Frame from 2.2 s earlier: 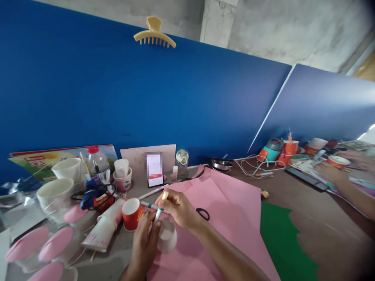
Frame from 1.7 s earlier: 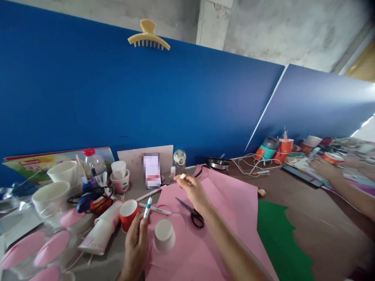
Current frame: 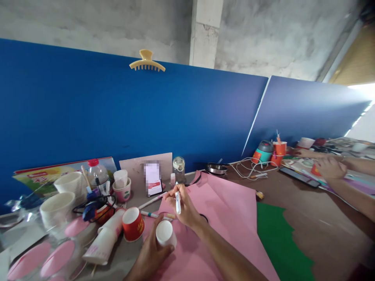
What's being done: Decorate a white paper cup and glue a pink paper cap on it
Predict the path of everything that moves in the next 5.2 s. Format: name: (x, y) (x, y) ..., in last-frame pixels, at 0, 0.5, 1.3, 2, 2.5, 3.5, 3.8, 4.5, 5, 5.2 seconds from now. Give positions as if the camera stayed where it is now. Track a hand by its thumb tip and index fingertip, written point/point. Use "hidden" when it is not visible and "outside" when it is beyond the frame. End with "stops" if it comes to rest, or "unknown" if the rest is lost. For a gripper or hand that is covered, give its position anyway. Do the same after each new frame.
white paper cup: (165, 234) (161, 231) stops
white marker with teal band: (178, 201) (184, 213) (181, 227) (181, 226) (181, 226) (182, 222) (183, 220) (184, 218) (184, 221) (183, 224)
left hand: (173, 242)/(166, 215) (160, 225)/(163, 216) (165, 228)/(166, 215) stops
right hand: (168, 195)/(175, 195) (180, 206)/(171, 208) (171, 221)/(167, 225) (171, 222)/(168, 225) (171, 222)/(169, 225) (172, 217)/(170, 224) (173, 215)/(172, 221) (175, 212)/(174, 220) (175, 216)/(172, 225) (173, 219)/(170, 226)

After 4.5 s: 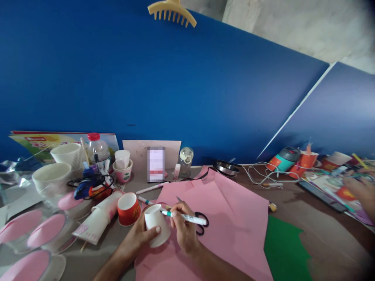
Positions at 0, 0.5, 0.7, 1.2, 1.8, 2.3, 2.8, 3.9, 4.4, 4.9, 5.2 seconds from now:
white marker with teal band: (184, 217) (184, 222) (182, 225) (183, 219) (182, 222) (184, 218) (188, 215) (183, 226) stops
right hand: (175, 209)/(172, 217) (175, 214)/(170, 222) (172, 217)/(167, 223) (174, 211)/(171, 219) (173, 213)/(169, 220) (175, 210)/(172, 219) (181, 205)/(175, 204) (173, 215)/(166, 208) (172, 214)/(168, 211) (170, 218)/(166, 216) (171, 218)/(166, 218)

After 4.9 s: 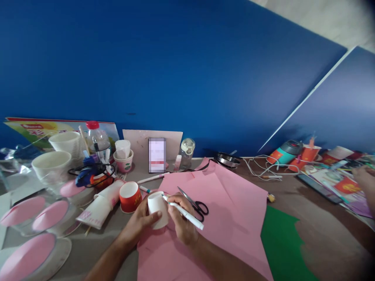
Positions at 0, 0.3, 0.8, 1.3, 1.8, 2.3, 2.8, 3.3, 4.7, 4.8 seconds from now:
white marker with teal band: (183, 212) (184, 213) (185, 211) (185, 210) (184, 213) (185, 210) (185, 209) (186, 208) stops
right hand: (171, 206)/(167, 204) (172, 206)/(167, 206) (172, 203)/(167, 206) (172, 204)/(168, 206) (171, 205)/(166, 208) (173, 204)/(168, 205) (173, 203)/(168, 205) (175, 201)/(170, 205) stops

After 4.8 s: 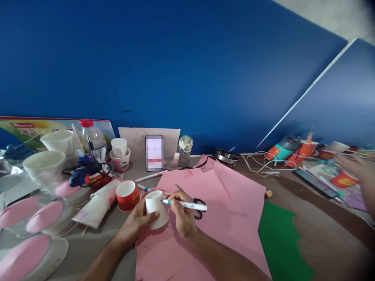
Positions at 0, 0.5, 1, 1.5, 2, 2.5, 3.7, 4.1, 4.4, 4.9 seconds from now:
white marker with teal band: (185, 205) (185, 202) (185, 204) (185, 201) (187, 201) (189, 200) (173, 202) (172, 202) (171, 202) (178, 198)
left hand: (161, 209)/(163, 192) (161, 209)/(163, 194) (161, 209)/(163, 191) (161, 209)/(162, 192) (161, 210)/(161, 194) (163, 211)/(162, 193) (164, 218)/(164, 195) (166, 215)/(160, 195) (167, 215)/(161, 196) (166, 221)/(161, 197)
right hand: (173, 199)/(169, 203) (173, 196)/(170, 201) (173, 196)/(170, 202) (174, 195)/(170, 201) (175, 195)/(172, 201) (180, 187)/(175, 182) (167, 196)/(168, 181) (167, 198)/(167, 182) (167, 197)/(167, 182) (172, 189)/(173, 177)

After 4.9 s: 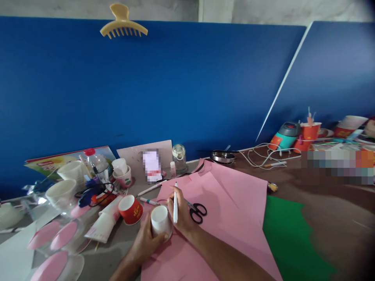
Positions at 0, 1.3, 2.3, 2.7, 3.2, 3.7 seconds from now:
white paper cup: (161, 222) (165, 226) (163, 217) (163, 217) (160, 212) (159, 210)
left hand: (166, 230)/(162, 207) (170, 236)/(166, 210) (167, 223)/(158, 204) (166, 224)/(157, 205) (161, 215)/(156, 201) (159, 214)/(159, 205)

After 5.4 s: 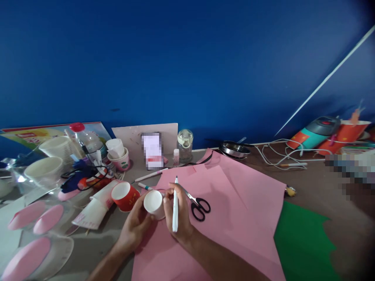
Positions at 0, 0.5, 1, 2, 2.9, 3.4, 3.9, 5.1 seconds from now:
white paper cup: (155, 205) (160, 211) (152, 214) (153, 202) (150, 202) stops
white marker with teal band: (175, 207) (176, 208) (178, 210) (176, 228) (172, 228) (173, 225) (176, 219) (172, 225)
left hand: (155, 212)/(154, 194) (154, 219)/(155, 203) (157, 216)/(151, 194) (159, 211)/(155, 204) (158, 209)/(151, 199) (158, 208)/(152, 201) stops

